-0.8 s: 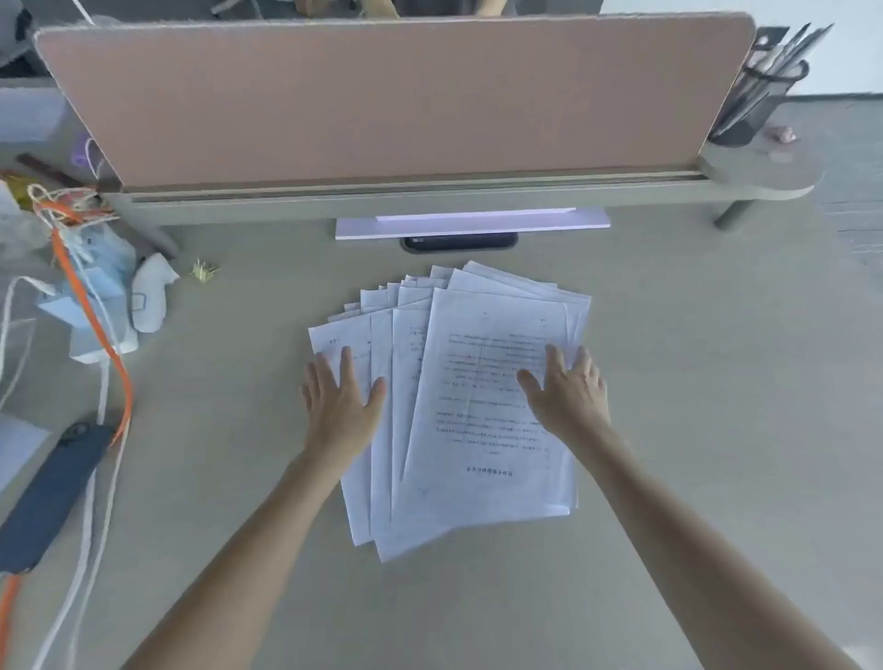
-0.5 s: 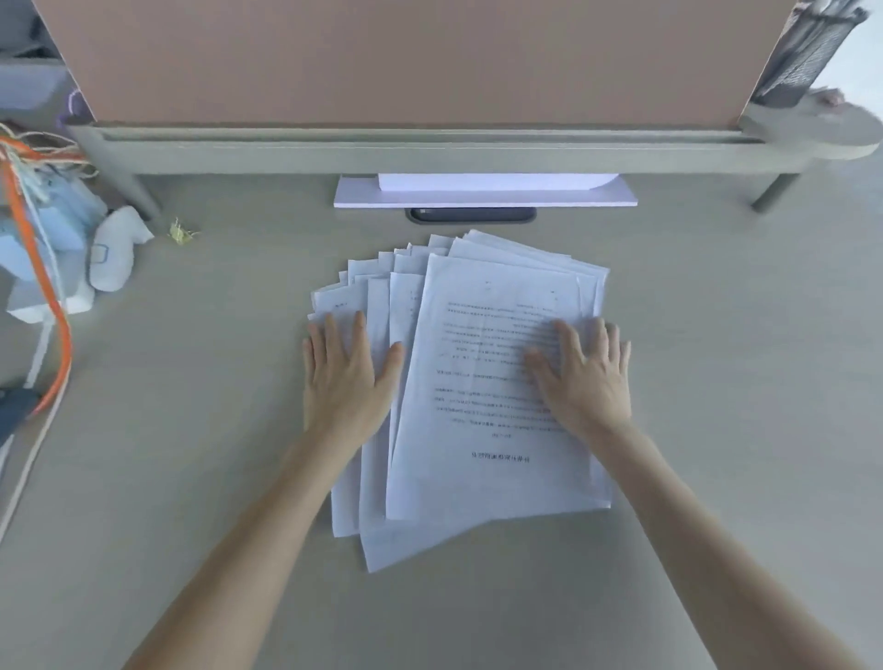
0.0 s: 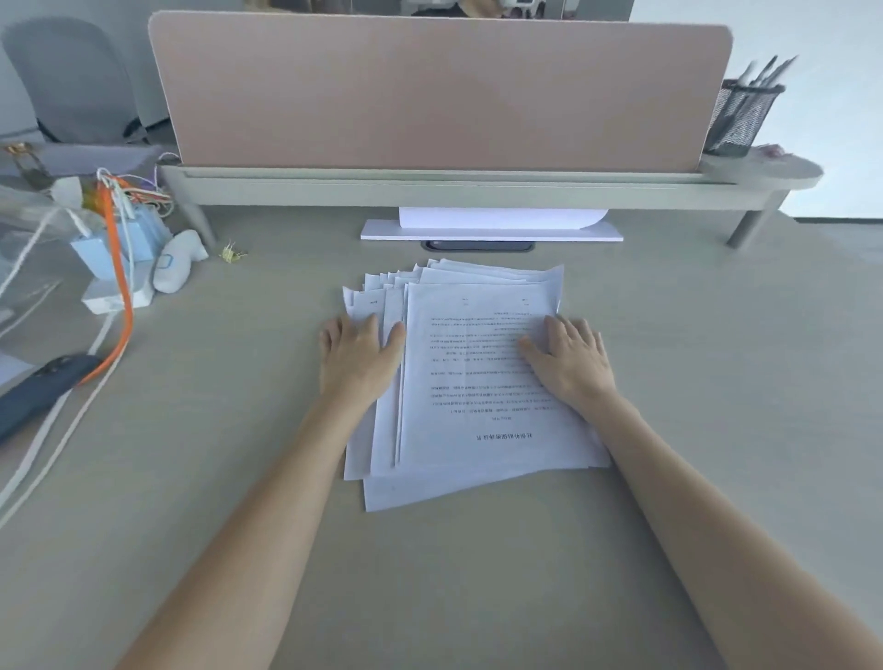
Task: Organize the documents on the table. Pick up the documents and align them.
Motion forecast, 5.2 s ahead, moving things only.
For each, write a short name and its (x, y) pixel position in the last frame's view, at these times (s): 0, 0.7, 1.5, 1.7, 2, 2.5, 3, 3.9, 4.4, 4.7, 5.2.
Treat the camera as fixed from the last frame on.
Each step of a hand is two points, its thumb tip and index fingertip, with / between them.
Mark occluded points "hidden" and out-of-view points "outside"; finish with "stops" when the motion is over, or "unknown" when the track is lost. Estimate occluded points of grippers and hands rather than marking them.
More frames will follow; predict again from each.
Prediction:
stack of printed white documents: (472, 376) (454, 375) (457, 373) (455, 337) (469, 211) (463, 234) (462, 240) (459, 239) (466, 235) (474, 245) (448, 243)
left hand: (393, 324)/(380, 355) (385, 331)/(366, 319) (404, 349)/(408, 325) (409, 319)/(405, 290) (398, 240)/(394, 213) (399, 228)/(395, 204) (399, 244)/(407, 230) (409, 270)/(416, 256) (404, 236)/(403, 238) (424, 278)/(428, 278) (416, 282)/(417, 285)
right hand: (525, 341)/(542, 342) (530, 329)/(521, 326) (527, 336)/(521, 327) (516, 317)/(517, 329) (554, 241)/(542, 223) (555, 182)/(558, 170) (539, 229)/(529, 208) (543, 128)/(541, 77) (535, 222)/(546, 214) (534, 266)/(537, 236) (506, 273)/(516, 281)

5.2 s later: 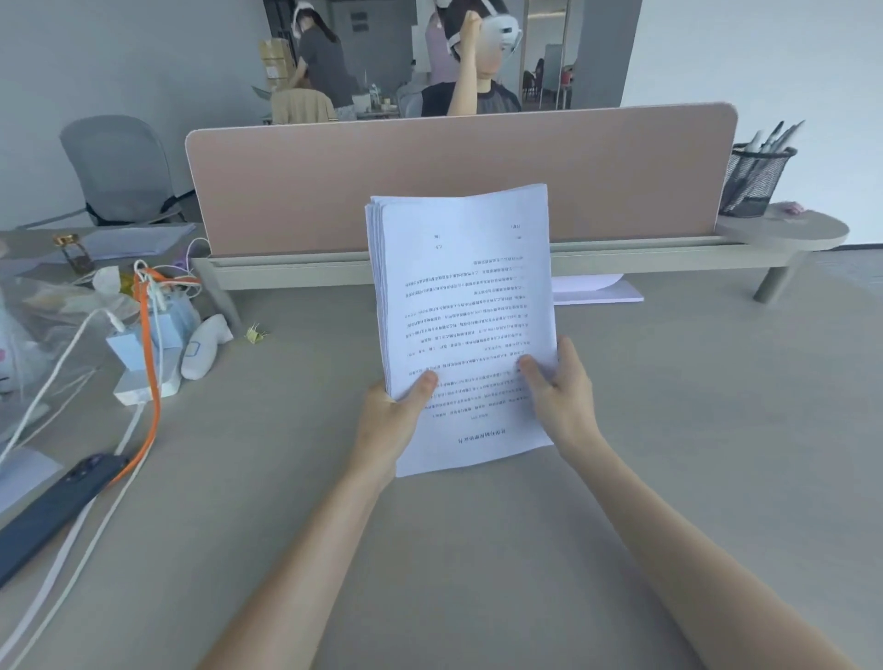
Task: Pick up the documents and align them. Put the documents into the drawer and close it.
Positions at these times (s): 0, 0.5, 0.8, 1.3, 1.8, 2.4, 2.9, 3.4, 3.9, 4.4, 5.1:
stack of printed white documents: (466, 332) (531, 380) (680, 499) outside hidden outside outside outside outside stops
left hand: (436, 372)/(437, 375) (485, 397)/(492, 408) (583, 481)/(613, 494) outside outside outside outside outside outside outside outside
right hand: (527, 357)/(537, 363) (607, 400)/(602, 396) (799, 517)/(787, 519) outside unknown

